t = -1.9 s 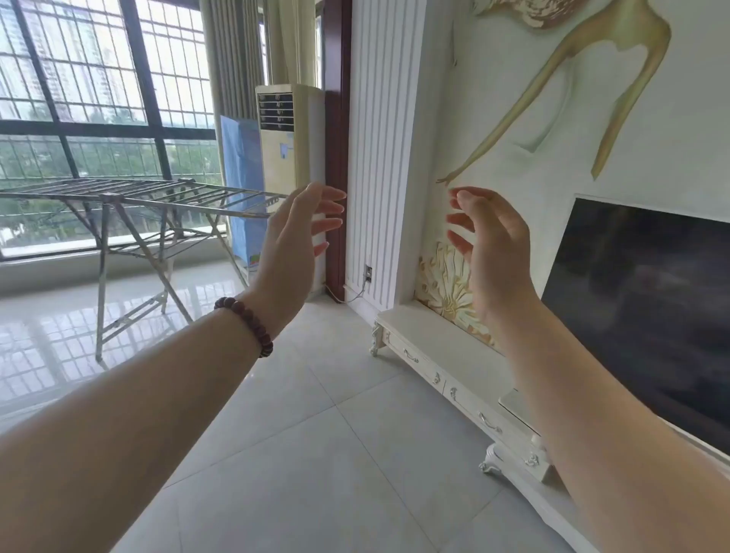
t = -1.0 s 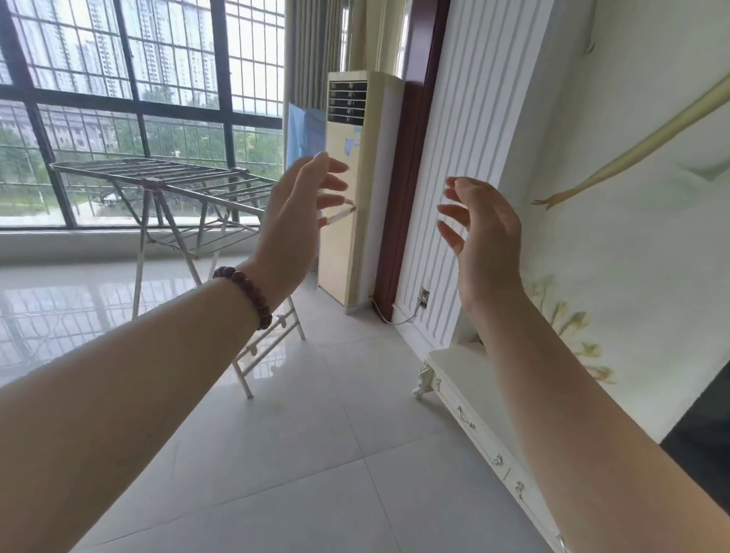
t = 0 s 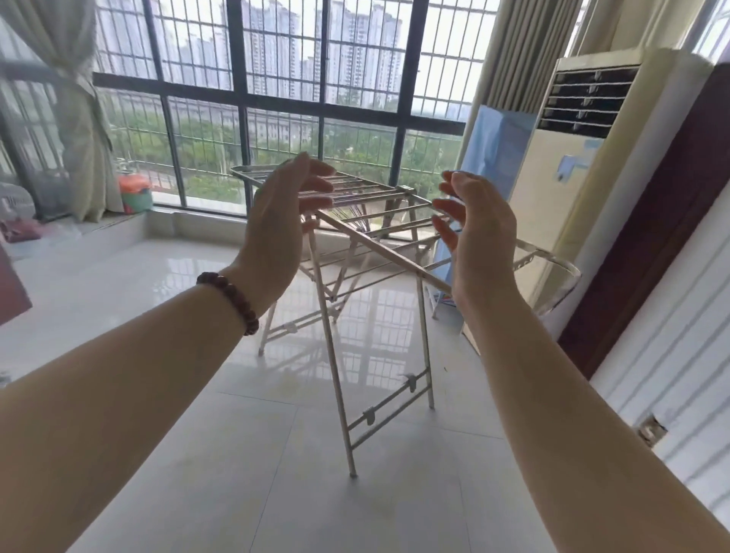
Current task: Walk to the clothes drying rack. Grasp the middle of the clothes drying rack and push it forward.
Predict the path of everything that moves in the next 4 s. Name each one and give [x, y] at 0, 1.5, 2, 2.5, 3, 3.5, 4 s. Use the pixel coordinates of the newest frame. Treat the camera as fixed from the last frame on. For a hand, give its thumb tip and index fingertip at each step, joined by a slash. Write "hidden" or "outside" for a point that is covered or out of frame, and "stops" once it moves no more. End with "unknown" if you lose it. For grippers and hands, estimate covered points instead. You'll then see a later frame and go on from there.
metal clothes drying rack: [359, 228] [359, 228] [359, 228] [359, 228] [359, 228] [367, 212] [367, 213]
left hand: [302, 154]/[336, 176] [276, 121]/[283, 126] [278, 120]/[281, 123] [288, 141]/[289, 142] [309, 194]/[314, 191] [304, 199]/[297, 203] [302, 199]/[299, 205]
right hand: [450, 180]/[436, 179] [304, 126]/[302, 124] [299, 124]/[296, 123] [306, 144]/[303, 142] [310, 190]/[318, 193] [314, 197]/[319, 213] [316, 200]/[314, 212]

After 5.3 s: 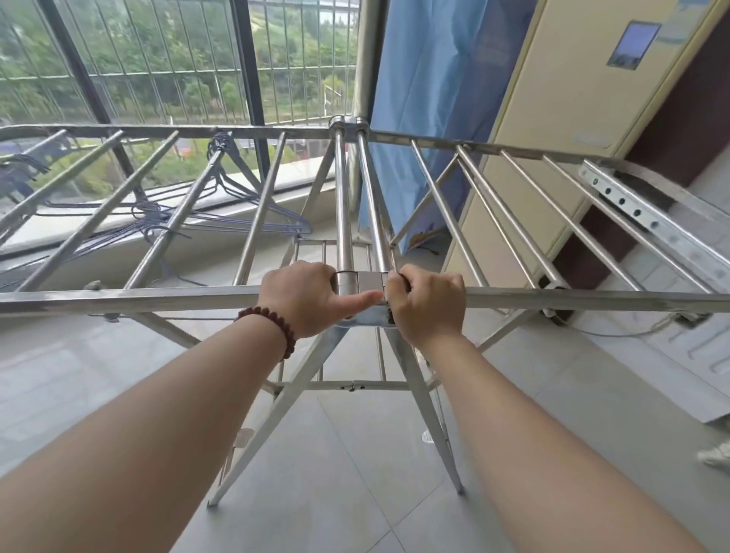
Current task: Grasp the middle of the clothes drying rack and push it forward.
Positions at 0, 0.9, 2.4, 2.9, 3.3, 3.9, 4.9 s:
metal clothes drying rack: [359, 205] [346, 184] [101, 171] [86, 154] [56, 142] outside outside
left hand: [383, 300]/[324, 304] [362, 270]/[311, 271] [143, 234]/[102, 262] [116, 213]/[81, 239] [72, 198]/[38, 226] [41, 188]/[0, 219] outside
right hand: [393, 271]/[402, 300] [365, 238]/[381, 268] [135, 209]/[174, 234] [96, 195]/[156, 217] [80, 178]/[126, 205] [41, 167]/[91, 191] outside/[9, 174]

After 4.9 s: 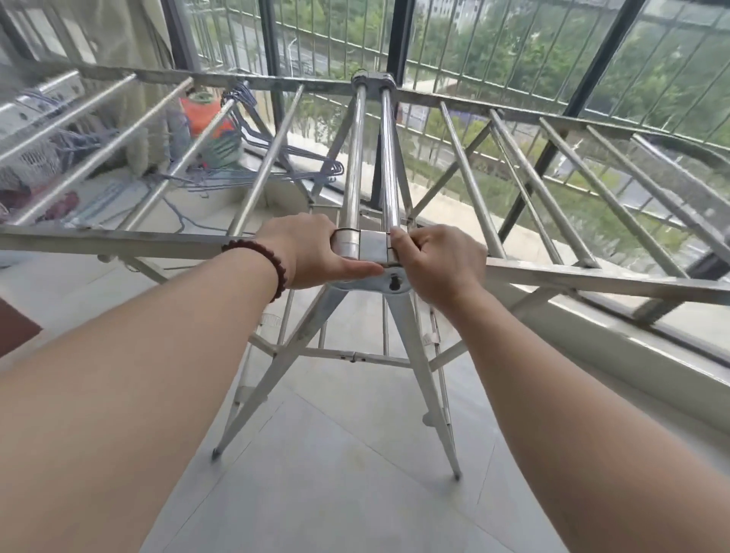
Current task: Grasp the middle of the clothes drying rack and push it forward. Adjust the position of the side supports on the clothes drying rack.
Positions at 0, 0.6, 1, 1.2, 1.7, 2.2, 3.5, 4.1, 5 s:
metal clothes drying rack: [371, 165] [283, 103] [289, 82] [290, 85] [285, 89] [221, 71] [117, 27] [114, 27] [132, 51]
left hand: [384, 275]/[330, 265] [323, 172]/[277, 186] [323, 150]/[277, 163] [321, 158]/[275, 170] [312, 168]/[268, 177] [240, 143]/[199, 153] [139, 78]/[110, 96] [103, 37]/[116, 86] [91, 87]/[70, 74]
right hand: [393, 228]/[417, 268] [319, 144]/[340, 173] [318, 133]/[337, 158] [310, 137]/[343, 168] [304, 139]/[341, 172] [237, 117]/[275, 148] [141, 66]/[176, 93] [147, 45]/[162, 66] [143, 72]/[144, 76]

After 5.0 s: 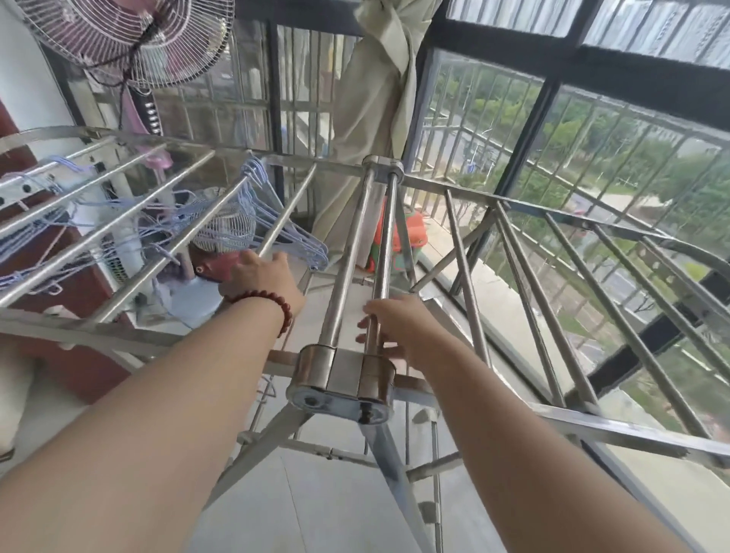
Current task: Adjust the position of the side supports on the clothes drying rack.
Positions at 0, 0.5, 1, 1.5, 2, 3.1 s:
metal clothes drying rack: [365, 265] [363, 259] [321, 272] [275, 241] [266, 205] [265, 203]
left hand: [289, 294]/[275, 265] [250, 273]/[251, 274] [195, 312]/[195, 310] [155, 287]/[166, 289] [168, 242]/[175, 242] [234, 228]/[232, 229]
right hand: [365, 310]/[364, 317] [367, 291]/[366, 306] [335, 306]/[340, 316] [292, 269]/[296, 279] [283, 227]/[288, 236] [287, 202]/[292, 203]

